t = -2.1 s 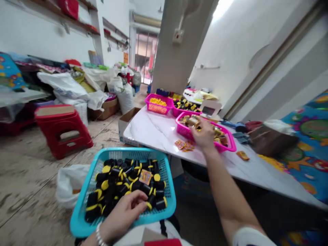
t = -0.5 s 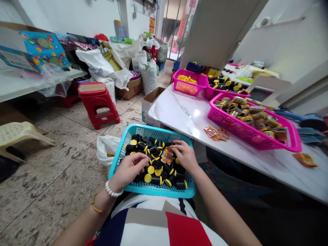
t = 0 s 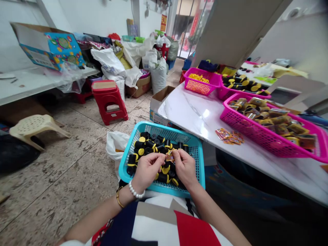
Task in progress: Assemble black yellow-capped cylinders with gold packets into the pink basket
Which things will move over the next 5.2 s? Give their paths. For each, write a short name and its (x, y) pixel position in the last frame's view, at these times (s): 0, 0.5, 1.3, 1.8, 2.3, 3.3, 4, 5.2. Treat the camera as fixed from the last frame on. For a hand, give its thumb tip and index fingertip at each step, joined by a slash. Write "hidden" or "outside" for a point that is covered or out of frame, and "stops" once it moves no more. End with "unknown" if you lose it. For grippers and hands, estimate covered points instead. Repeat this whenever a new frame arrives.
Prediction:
gold packet sleeve: (170, 156) (157, 154) (159, 157) (160, 158) (160, 162) (163, 160) (166, 161) hidden
left hand: (165, 156)/(167, 159) (156, 150)/(155, 153) (158, 155)/(157, 156) (159, 154)/(158, 157) (160, 157)/(160, 160) (171, 165)/(170, 160) (172, 162)/(170, 159) (168, 160)/(170, 166)
right hand: (174, 151)/(171, 158) (162, 157)/(158, 156) (167, 170)/(167, 164) (167, 170)/(165, 156) (168, 170)/(165, 163) (170, 169)/(169, 159) (173, 167)/(173, 160) (186, 159)/(185, 154)

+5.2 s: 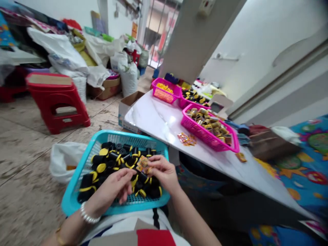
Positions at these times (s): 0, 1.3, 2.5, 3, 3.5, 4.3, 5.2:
gold packet sleeve: (143, 165) (142, 166) (132, 170) (122, 170) (120, 169) (128, 171) (127, 176)
left hand: (135, 172)/(138, 178) (128, 169)/(128, 174) (129, 173)/(129, 173) (119, 168)/(120, 168) (119, 166)/(118, 169) (127, 168)/(127, 171) (131, 177)/(131, 171)
right hand: (153, 167)/(152, 163) (144, 162)/(147, 162) (131, 175)/(133, 178) (141, 164)/(140, 164) (137, 172)/(137, 159) (139, 170)/(142, 165) (134, 182)/(136, 169)

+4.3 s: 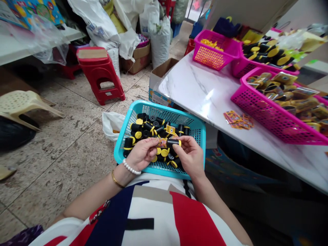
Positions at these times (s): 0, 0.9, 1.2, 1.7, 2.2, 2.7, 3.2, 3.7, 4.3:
gold packet sleeve: (162, 143) (162, 147) (170, 153) (173, 153) outside hidden hidden hidden hidden
black yellow-capped cylinder: (173, 143) (167, 147) (172, 154) (173, 153) outside hidden hidden hidden hidden
gold packet sleeve: (170, 129) (170, 129) (170, 129) (170, 129) (170, 129) (170, 129) (172, 129) (165, 143) (170, 153)
left hand: (161, 139)/(161, 142) (166, 148)/(164, 143) (175, 157)/(174, 149) (175, 146)/(173, 152) (173, 153)/(171, 157) (169, 152)/(168, 154) (164, 143)/(163, 146) (163, 137)/(162, 144) (169, 148)/(166, 153)
right hand: (174, 144)/(177, 140) (169, 154)/(171, 143) (175, 159)/(175, 149) (179, 160)/(175, 146) outside (207, 135)/(204, 131) (174, 127)/(176, 128) (172, 142)/(167, 138) (168, 148)/(165, 145)

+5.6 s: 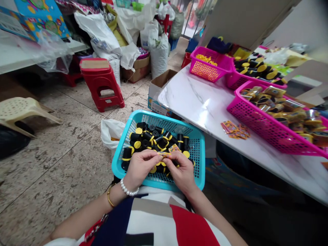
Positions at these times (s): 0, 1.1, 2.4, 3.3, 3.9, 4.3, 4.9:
gold packet sleeve: (163, 154) (147, 145) (161, 156) (159, 147) (158, 148) (162, 151) (195, 165)
black yellow-capped cylinder: hidden (160, 145) (205, 105) (171, 146) (168, 149) (173, 151) (204, 163)
left hand: (162, 156)/(163, 156) (147, 145)/(146, 145) (158, 151)/(157, 154) (156, 145)/(154, 145) (156, 145)/(155, 146) (159, 147)/(159, 148) (198, 164)/(195, 154)
right hand: (166, 159)/(166, 160) (161, 149)/(156, 141) (204, 102)/(207, 104) (171, 145)/(168, 140) (167, 152)/(166, 144) (171, 154)/(172, 145) (200, 170)/(201, 148)

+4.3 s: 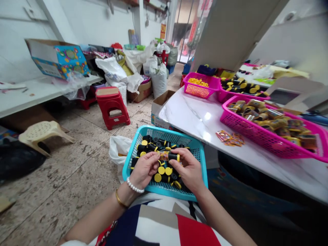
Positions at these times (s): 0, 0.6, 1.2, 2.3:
gold packet sleeve: (163, 156) (183, 159) (194, 158) (188, 172)
black yellow-capped cylinder: (173, 157) (194, 162) (199, 161) (189, 173)
left hand: (161, 153)/(161, 156) (189, 161)/(188, 156) (205, 165)/(203, 155) (189, 162)/(186, 168)
right hand: (172, 159)/(172, 152) (191, 167)/(190, 150) (205, 168)/(204, 157) (195, 176)/(194, 175)

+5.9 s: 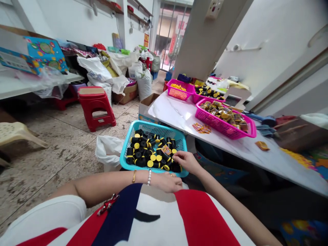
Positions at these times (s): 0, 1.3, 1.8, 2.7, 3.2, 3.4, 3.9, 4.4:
gold packet sleeve: (166, 150) (167, 149) (168, 148) (171, 147) (166, 150) (164, 151) (150, 145) (149, 145)
black yellow-capped cylinder: hidden hidden hidden hidden hidden hidden (160, 151) (166, 147)
left hand: (182, 189)/(182, 188) outside/(162, 227) unknown
right hand: (174, 157)/(174, 160) (170, 148)/(170, 150) (171, 148)/(170, 143) (175, 145)/(175, 153) (171, 150)/(169, 155) (169, 151)/(167, 156) (159, 151)/(155, 151) (163, 150)/(161, 143)

